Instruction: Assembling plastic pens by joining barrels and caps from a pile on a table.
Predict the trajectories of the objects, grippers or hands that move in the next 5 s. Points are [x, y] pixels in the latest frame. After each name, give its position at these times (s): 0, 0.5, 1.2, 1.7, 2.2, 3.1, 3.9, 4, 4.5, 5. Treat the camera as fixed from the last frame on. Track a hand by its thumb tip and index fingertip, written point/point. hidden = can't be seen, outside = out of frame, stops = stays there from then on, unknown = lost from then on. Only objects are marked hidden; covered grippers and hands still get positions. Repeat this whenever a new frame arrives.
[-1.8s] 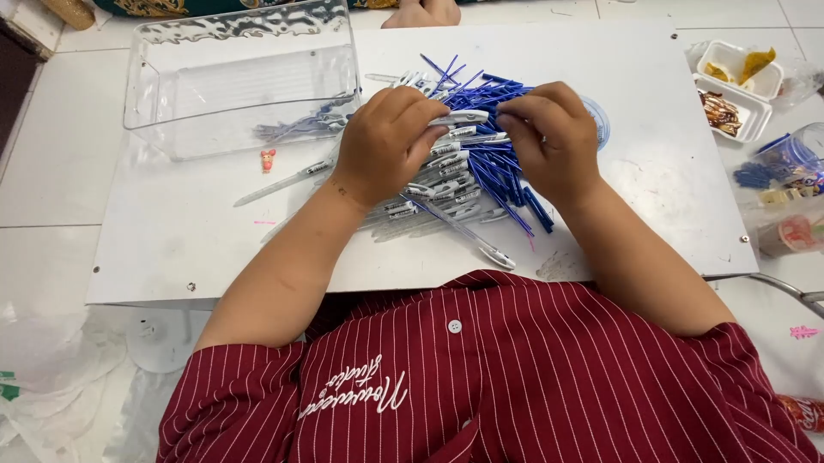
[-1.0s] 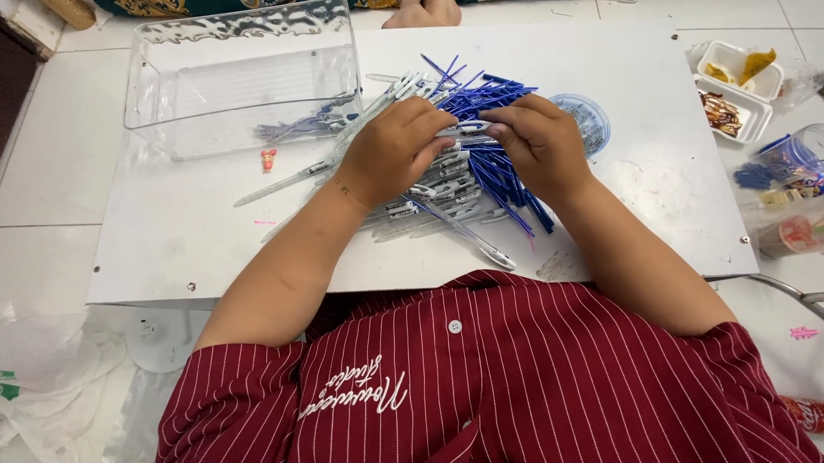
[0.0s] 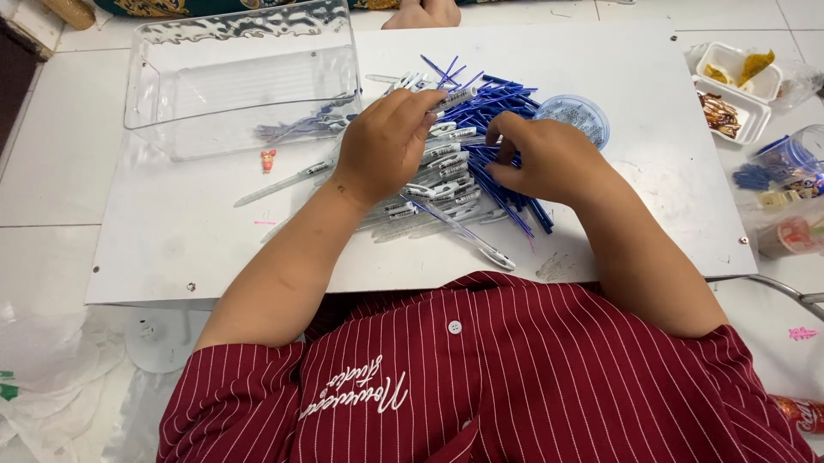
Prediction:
clear pen with white labelled top: [458, 132] [482, 128] [496, 117] stops
thin blue ink refill: hidden hidden hidden [510, 128] [529, 72] hidden hidden hidden hidden hidden
dark blue plastic pen tube: hidden hidden hidden hidden hidden hidden hidden hidden [546, 91] [511, 96]
right hand: [501, 168]/[494, 140] [519, 141]/[506, 127] [517, 161]/[513, 151] [526, 135]/[524, 128] [579, 65]/[570, 62] [532, 110]/[540, 105] [535, 131]/[531, 126] [537, 129]/[534, 125] [574, 88]/[565, 82] [544, 86]/[532, 85]

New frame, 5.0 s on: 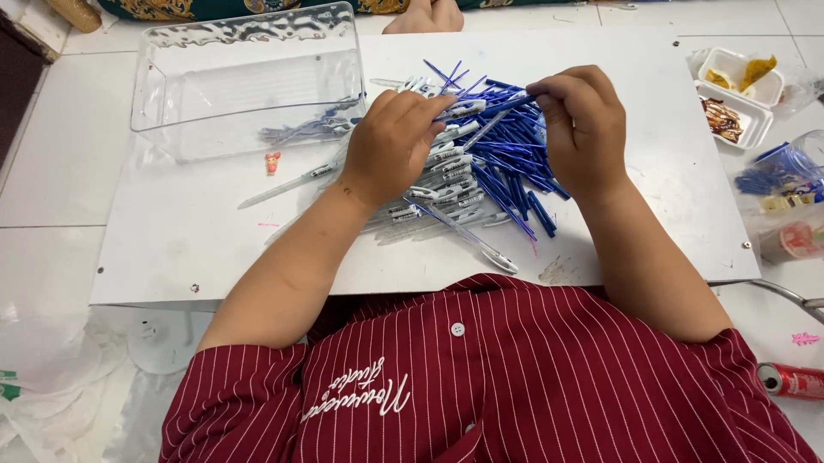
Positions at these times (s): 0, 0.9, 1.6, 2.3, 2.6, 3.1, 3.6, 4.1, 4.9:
clear pen barrel with white clip: [463, 108] [474, 129] [465, 112] [471, 115] [333, 46] [329, 66] [325, 89] stops
clear pen barrel with white clip: hidden hidden hidden hidden hidden hidden hidden [417, 120] [432, 104]
dark blue plastic pen tube: [511, 102] [495, 130] hidden hidden hidden hidden hidden hidden hidden
left hand: [438, 125]/[452, 98] [458, 135]/[468, 122] [444, 122]/[455, 104] [446, 123]/[455, 110] [310, 65]/[317, 48] [339, 60]/[319, 108] [415, 135]/[415, 123] [402, 128]/[408, 122] [413, 114]/[413, 107]
right hand: [544, 92]/[532, 91] [501, 113]/[505, 145] [516, 104]/[504, 108] [508, 109]/[499, 113] [579, 73]/[568, 74] [556, 90]/[561, 98] [570, 94]/[572, 97] [574, 135]/[575, 125] [583, 123]/[582, 117]

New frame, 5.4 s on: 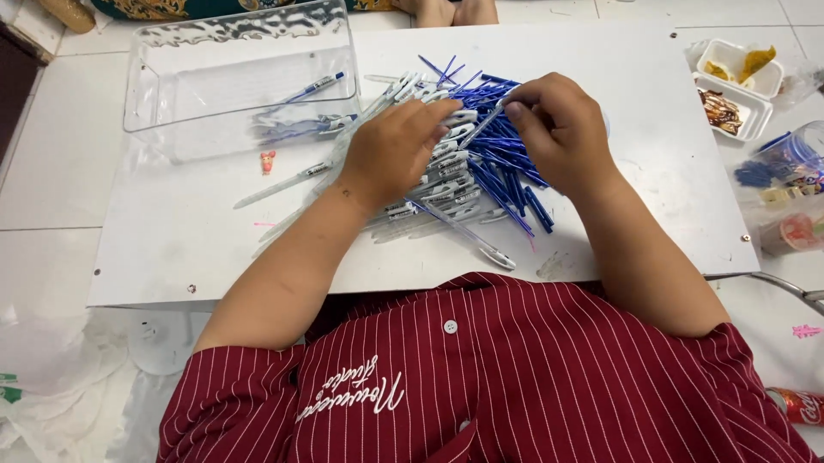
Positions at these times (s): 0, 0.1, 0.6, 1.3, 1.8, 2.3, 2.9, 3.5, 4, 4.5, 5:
clear pen barrel with white clip: [457, 116] [462, 121] [465, 122] [464, 128] [441, 100] [443, 106] [460, 131] [438, 97] [446, 107] stops
clear pen with white labelled top: [494, 112] [494, 112] [494, 112] [494, 112] [494, 112] [515, 102] [563, 84] [557, 87] stops
thin blue ink refill: hidden hidden hidden hidden hidden [498, 97] [488, 128] hidden hidden hidden hidden
dark blue plastic pen tube: hidden hidden hidden hidden hidden hidden hidden hidden hidden [513, 77] [495, 103]
left hand: [442, 128]/[456, 102] [439, 137]/[462, 105] [446, 136]/[461, 107] [449, 133]/[462, 113] [428, 115]/[438, 85] [427, 121]/[440, 92] [445, 141]/[456, 119] [430, 113]/[436, 88] [435, 122]/[443, 94] stops
right hand: [512, 110]/[510, 106] [505, 113]/[505, 108] [499, 120]/[500, 119] [486, 133]/[481, 125] [515, 149]/[509, 142] [536, 98]/[528, 94] [495, 128]/[499, 114] [520, 97]/[548, 51] [497, 137]/[491, 131] [549, 81]/[542, 78] [532, 97]/[524, 92]

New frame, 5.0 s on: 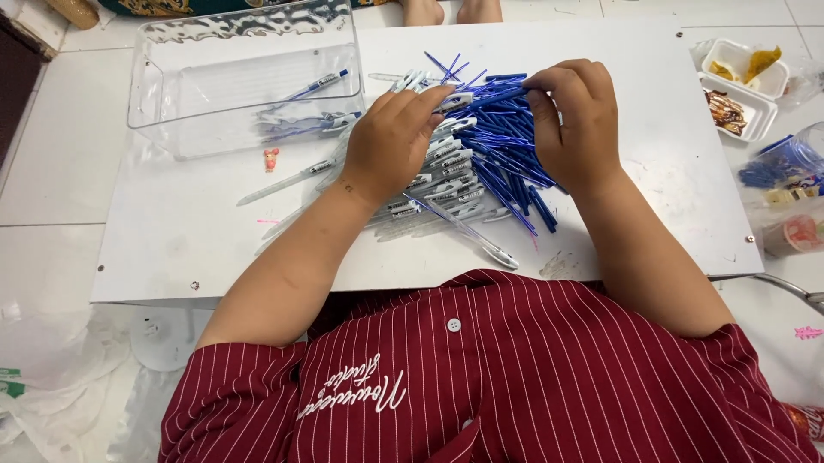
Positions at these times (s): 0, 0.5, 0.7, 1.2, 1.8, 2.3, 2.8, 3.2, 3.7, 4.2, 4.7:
clear pen barrel with white clip: [452, 102] [460, 110] [466, 113] [479, 129] [469, 117] [472, 120] [318, 53] [318, 64] [320, 77] [321, 90] [321, 90]
clear pen barrel with white clip: hidden hidden hidden hidden hidden hidden hidden hidden [430, 101] [448, 101] [463, 111]
left hand: [437, 116]/[450, 87] [443, 123]/[457, 93] [444, 128]/[462, 96] [461, 135]/[469, 120] [452, 124]/[462, 108] [453, 128]/[462, 109] [336, 46]/[308, 65] [406, 90]/[385, 63] [414, 115]/[415, 101] [426, 108]/[433, 99] [434, 121]/[451, 97]
right hand: [537, 90]/[529, 85] [527, 99]/[522, 94] [528, 105]/[523, 99] [508, 103]/[505, 159] [507, 106]/[497, 119] [501, 113]/[491, 112] [568, 61]/[573, 69] [565, 70]/[570, 84] [572, 116]/[575, 109] [565, 118]/[567, 113] [573, 105]/[573, 105]

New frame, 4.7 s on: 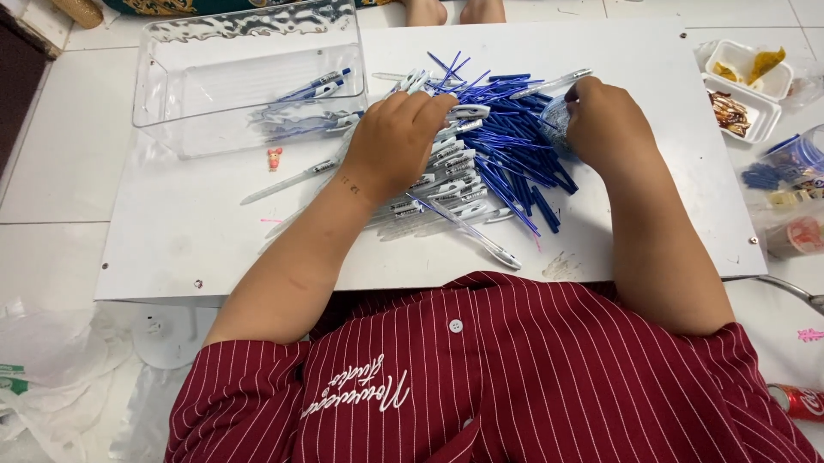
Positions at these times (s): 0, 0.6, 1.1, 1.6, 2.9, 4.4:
clear pen barrel with white clip: [466, 112] [464, 111] [469, 112] [474, 115] [478, 130] [453, 89]
left hand: [437, 122]/[453, 98] [434, 122]/[448, 96] [440, 124]/[462, 95] [434, 133]/[469, 98] [455, 139]/[477, 118] [435, 107]/[446, 75]
right hand: [575, 106]/[575, 106] [583, 112]/[569, 109] [521, 106]/[513, 104] [511, 113]/[505, 108] [504, 120]/[502, 109] [509, 134]/[507, 124]

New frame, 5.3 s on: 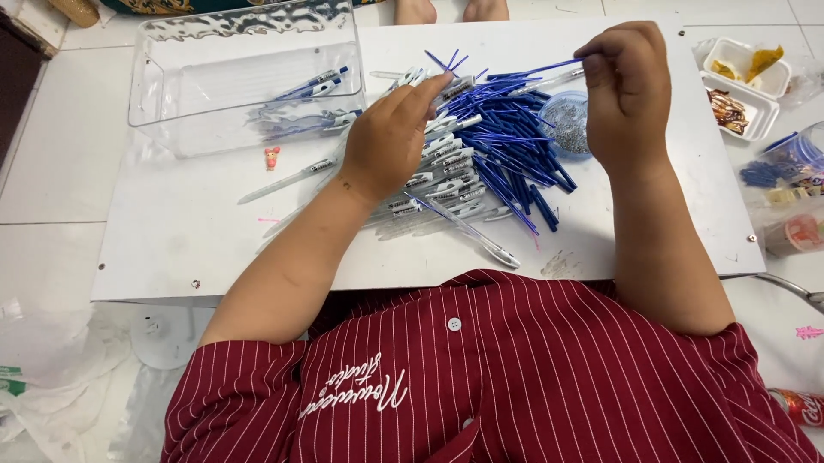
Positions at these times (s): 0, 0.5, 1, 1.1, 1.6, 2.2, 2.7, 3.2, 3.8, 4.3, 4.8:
clear pen barrel with white clip: [455, 87] [464, 99] [446, 83] [455, 92] [459, 106] [462, 99] [473, 121] [479, 122] [480, 122] [478, 124] [327, 37]
thin blue ink refill: [538, 69] [524, 82] hidden hidden hidden hidden hidden hidden hidden hidden hidden
dark blue plastic pen tube: hidden hidden hidden hidden hidden [498, 94] [491, 121] hidden hidden hidden hidden
left hand: [415, 119]/[446, 75] [431, 114]/[457, 83] [427, 101]/[436, 71] [434, 108]/[446, 82] [437, 120]/[449, 98] [439, 116]/[453, 86] [452, 126]/[472, 106] [449, 132]/[471, 106] [455, 131]/[471, 108] [457, 132]/[469, 113] [315, 52]/[312, 42]
right hand: [591, 54]/[584, 53] [570, 66]/[563, 68] [517, 120]/[524, 107] [516, 120]/[520, 113] [510, 123]/[513, 118] [516, 100]/[510, 94] [497, 121]/[490, 112] [504, 123]/[500, 91] [502, 117]/[506, 117] [505, 115]/[503, 129] [564, 74]/[564, 73]

